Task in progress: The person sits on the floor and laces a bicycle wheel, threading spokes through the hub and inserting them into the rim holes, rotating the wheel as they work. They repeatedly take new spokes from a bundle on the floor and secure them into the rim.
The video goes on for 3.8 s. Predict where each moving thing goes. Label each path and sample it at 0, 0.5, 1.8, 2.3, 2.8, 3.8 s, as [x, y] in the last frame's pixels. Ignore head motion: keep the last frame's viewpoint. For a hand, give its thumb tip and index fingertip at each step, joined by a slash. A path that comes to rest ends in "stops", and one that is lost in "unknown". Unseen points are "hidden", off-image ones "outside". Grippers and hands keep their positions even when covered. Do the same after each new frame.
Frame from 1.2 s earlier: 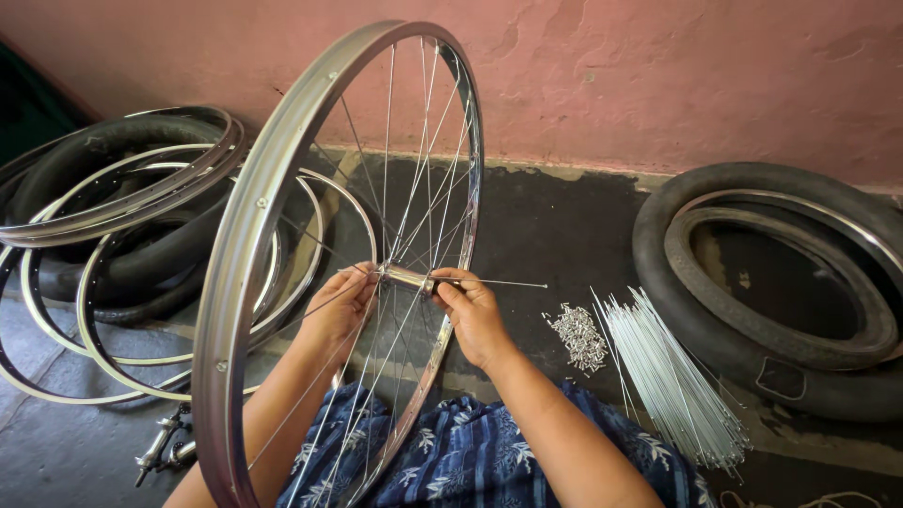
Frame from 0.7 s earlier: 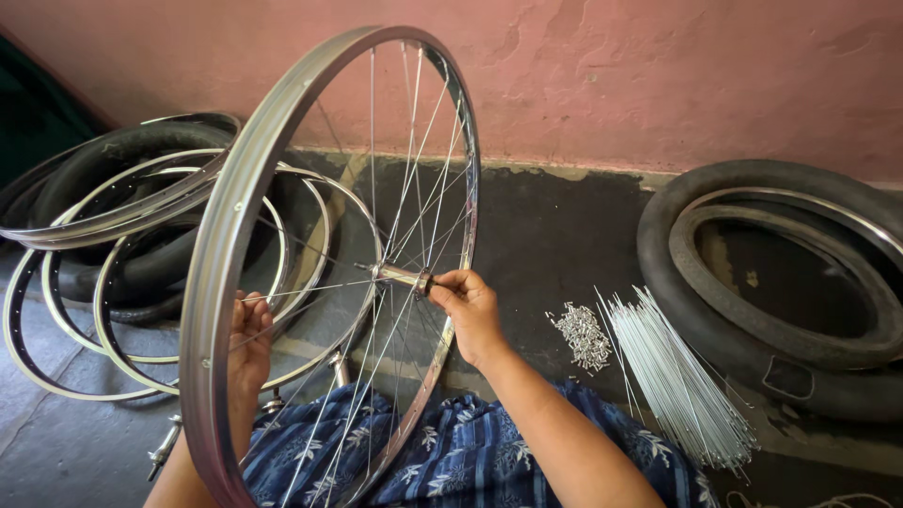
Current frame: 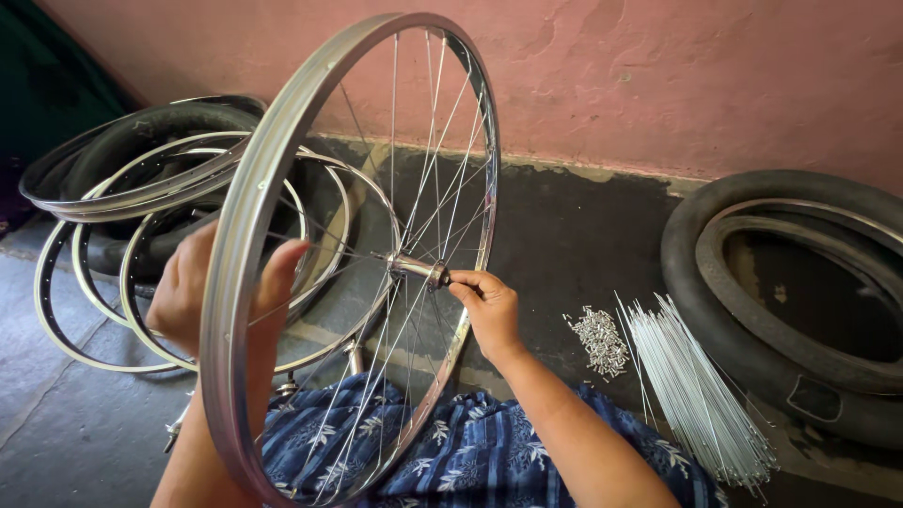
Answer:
partly laced bicycle wheel: [405, 264] [406, 264] [369, 263] [394, 259] [415, 269] [447, 315]
left hand: [306, 239]/[238, 232] [302, 212]/[310, 198] [249, 429]/[237, 363] [258, 437]/[265, 377] [344, 419]/[357, 378] [518, 458]/[527, 445]
right hand: [451, 287]/[450, 277] [454, 288]/[454, 278] [573, 315]/[564, 310] [572, 322]/[568, 320] [555, 303]/[551, 307] outside

